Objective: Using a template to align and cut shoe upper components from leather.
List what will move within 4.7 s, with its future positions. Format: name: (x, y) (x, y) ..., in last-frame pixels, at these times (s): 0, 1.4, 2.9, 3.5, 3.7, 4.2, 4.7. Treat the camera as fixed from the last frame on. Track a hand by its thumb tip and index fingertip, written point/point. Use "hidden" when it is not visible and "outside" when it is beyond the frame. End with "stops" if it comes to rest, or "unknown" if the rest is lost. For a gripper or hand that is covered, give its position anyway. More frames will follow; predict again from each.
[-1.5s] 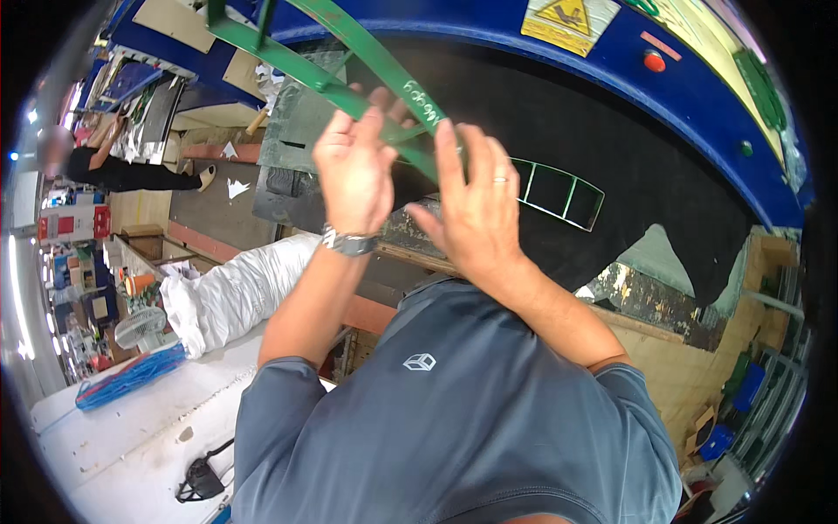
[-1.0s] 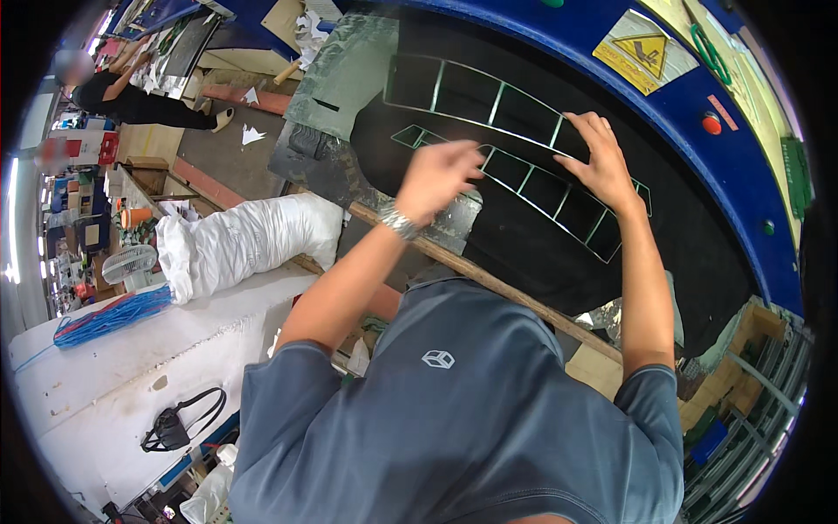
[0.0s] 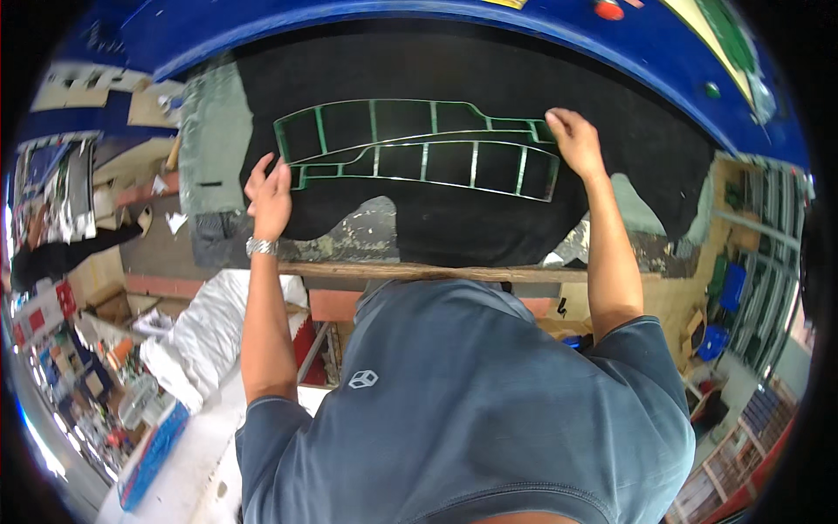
green metal cutting die: (429, 162) (429, 162) (429, 162) (400, 162) (370, 155) (477, 241) (459, 241)
long black cut leather piece: hidden hidden hidden hidden (365, 201) (408, 187) (296, 219)
sliding press table with wooden handle bar: (452, 236) (419, 159) (416, 137) (414, 227) stops
left hand: (285, 170)/(285, 159) (384, 211)/(378, 188) (399, 172)/(396, 159) (309, 195)/(290, 178) (320, 190)/(300, 181) (352, 173)/(334, 180) (284, 147)/(311, 131)
right hand: (549, 115)/(550, 111) (324, 52)/(324, 36) (503, 177)/(513, 163) (430, 185)/(447, 179) (445, 200)/(469, 197) (500, 269)/(518, 272) (459, 216)/(464, 176)

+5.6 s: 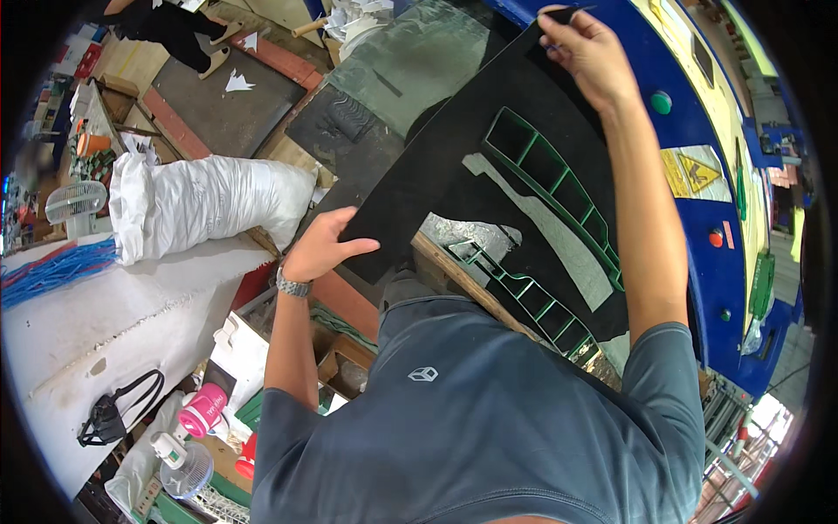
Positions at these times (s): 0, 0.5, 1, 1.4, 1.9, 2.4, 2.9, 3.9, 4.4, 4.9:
green metal cutting die: (550, 177) (541, 167) (560, 255) (562, 275) (569, 259) (568, 250) stops
long black cut leather piece: (439, 144) (447, 139) (447, 139) (447, 139) (447, 139) (447, 139) (447, 139) (447, 139) (410, 134) (438, 198)
long black cut leather piece: hidden hidden (536, 186) (554, 202) (591, 148) (637, 85) (385, 174) (414, 164) (412, 146) (456, 163)
left hand: (377, 244)/(380, 222) (340, 214)/(333, 206) (507, 148)/(493, 130) (562, 195)/(552, 174) (586, 105)/(581, 84) (734, 64)/(719, 24) (275, 198)/(274, 191) (350, 242)/(349, 243) (342, 194)/(336, 177) (417, 260)/(454, 205)
right hand: (540, 19)/(539, 19) (537, 184)/(554, 142) (576, 286)/(585, 237) (569, 305)/(577, 262) (576, 290)/(583, 248) (596, 158)/(598, 121) (540, 136)/(542, 136) (481, 66)/(491, 58) (470, 49)/(483, 41) (515, 125)/outside

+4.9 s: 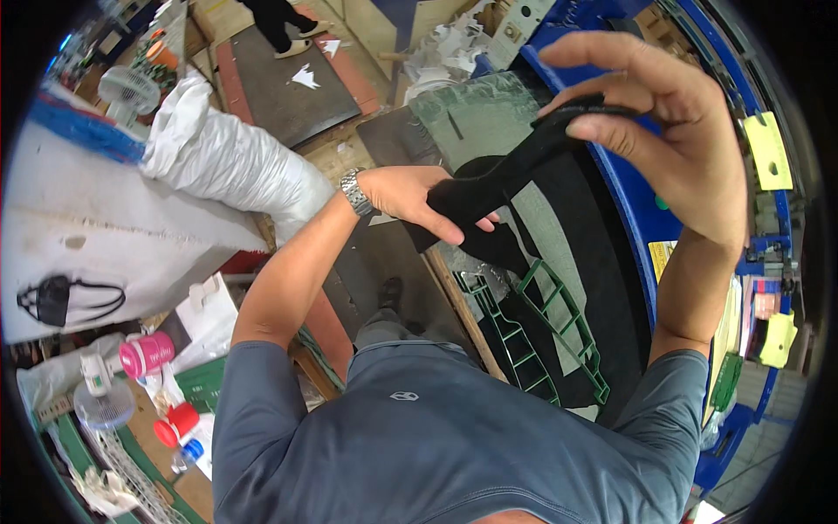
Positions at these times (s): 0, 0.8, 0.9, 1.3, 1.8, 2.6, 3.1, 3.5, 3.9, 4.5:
green metal cutting die: (566, 321) (566, 321) (566, 321) (566, 321) (566, 321) (566, 321) (566, 321) (566, 321) (581, 335) (576, 332)
long black cut leather piece: (511, 174) (353, 487) (332, 502) (309, 515) (342, 505) (339, 499) (348, 502) (348, 502) hidden hidden
long black cut leather piece: (511, 174) (362, 437) (336, 461) (307, 508) (342, 503) (339, 499) (348, 502) (348, 502) hidden hidden
left hand: (452, 248)/(488, 218) (404, 430)/(408, 399) (385, 438)/(386, 413) (367, 488)/(367, 478) (383, 487)/(383, 480) (378, 490)/(383, 483) (392, 487)/(393, 481) (350, 455)/(353, 452) (450, 371)/(449, 361) (500, 282)/(501, 279)
right hand: (578, 121)/(548, 55) outside/(219, 517) outside outside outside (297, 518)/(289, 518) (420, 444)/(415, 437) (480, 429)/(480, 422) (576, 364)/(591, 351) (566, 355)/(593, 337)

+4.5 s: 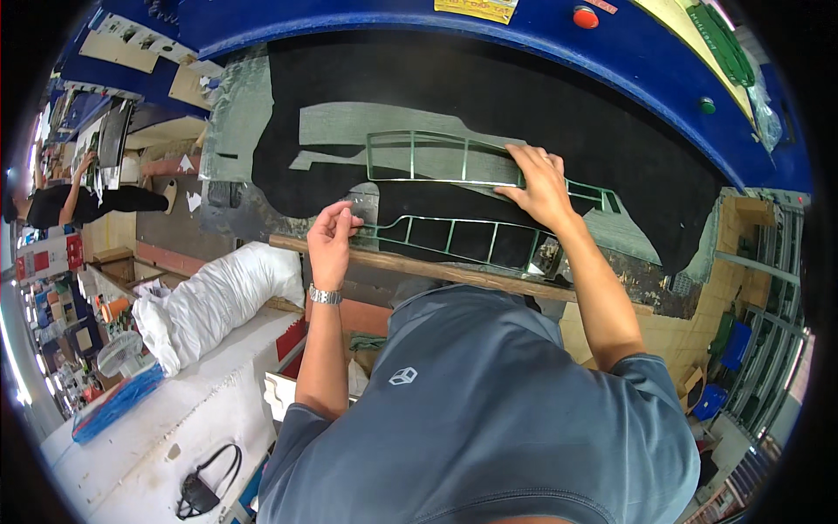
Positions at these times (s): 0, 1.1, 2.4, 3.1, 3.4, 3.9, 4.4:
green metal cutting die: (478, 164) (614, 154) (609, 153) (606, 165) (592, 162) (596, 170) (600, 171)
left hand: (347, 212)/(352, 205) (518, 197)/(508, 187) (513, 182)/(491, 167) (533, 177)/(525, 162) (534, 176)/(519, 144) (521, 191)/(509, 172) (519, 181)/(503, 174)
right hand: (500, 191)/(507, 148) (630, 178)/(640, 147) (684, 243)/(700, 244) (670, 208)/(682, 196) (673, 212)/(683, 199) (668, 214)/(676, 201) (671, 217)/(677, 209)

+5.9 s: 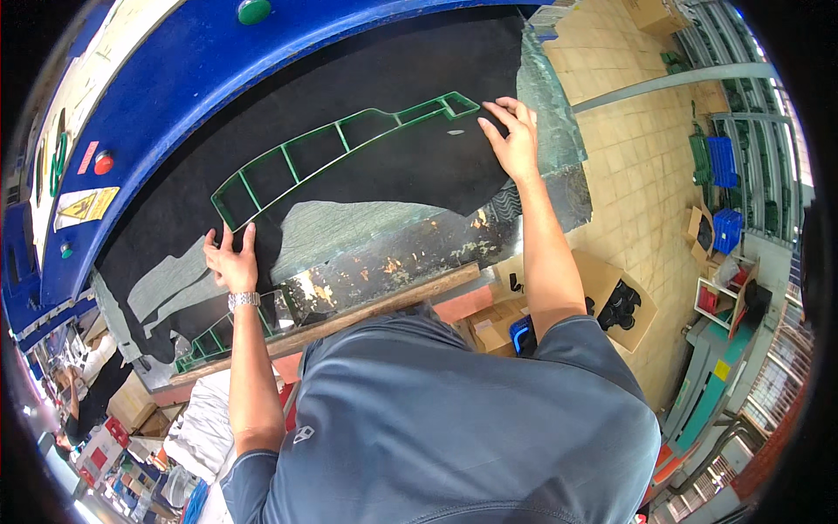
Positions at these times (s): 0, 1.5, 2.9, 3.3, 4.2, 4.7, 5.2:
green metal cutting die: (220, 338) (220, 338) (229, 332) (231, 337) (298, 149) (348, 85) (336, 93)
large black leather hide: (301, 170) (283, 169) (240, 211) (237, 162) stops
left hand: (252, 228)/(229, 222) (261, 254)/(242, 266) (226, 319)/(212, 305) (228, 321)/(222, 320) (250, 162)/(247, 150) (222, 177)/(219, 168) (240, 177)/(239, 169)
right hand: (486, 120)/(491, 105) (440, 214)/(439, 185) (440, 214)/(435, 206) (349, 268)/(342, 260) (359, 172)/(321, 112) (441, 88)/(421, 39) (435, 87)/(414, 47)

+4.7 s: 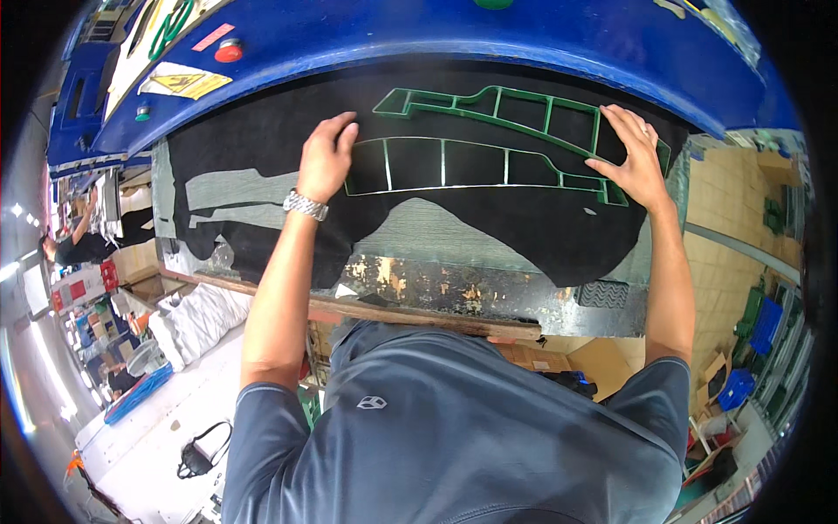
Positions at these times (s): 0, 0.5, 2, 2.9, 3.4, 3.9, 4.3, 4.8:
green metal cutting die: (524, 114) (517, 124) (510, 129) hidden hidden hidden (508, 73) (508, 73)
sliding press table with wooden handle bar: (386, 278) (386, 278) (386, 278) (390, 189) (327, 157) (345, 170) (355, 222) (355, 222)
left hand: (353, 127)/(352, 116) (369, 135)/(371, 126) (356, 141)/(353, 128) (403, 238)/(400, 220) (421, 195)/(417, 171) (425, 209)/(424, 184) (378, 221)/(380, 210) (342, 160)/(353, 157)
right hand: (596, 161)/(604, 108) (591, 158)/(594, 112) (640, 161)/(648, 151) (511, 117)/(519, 123) (511, 212)/(523, 188) (517, 225)/(527, 205) (481, 207)/(494, 198) (444, 157)/(457, 167)

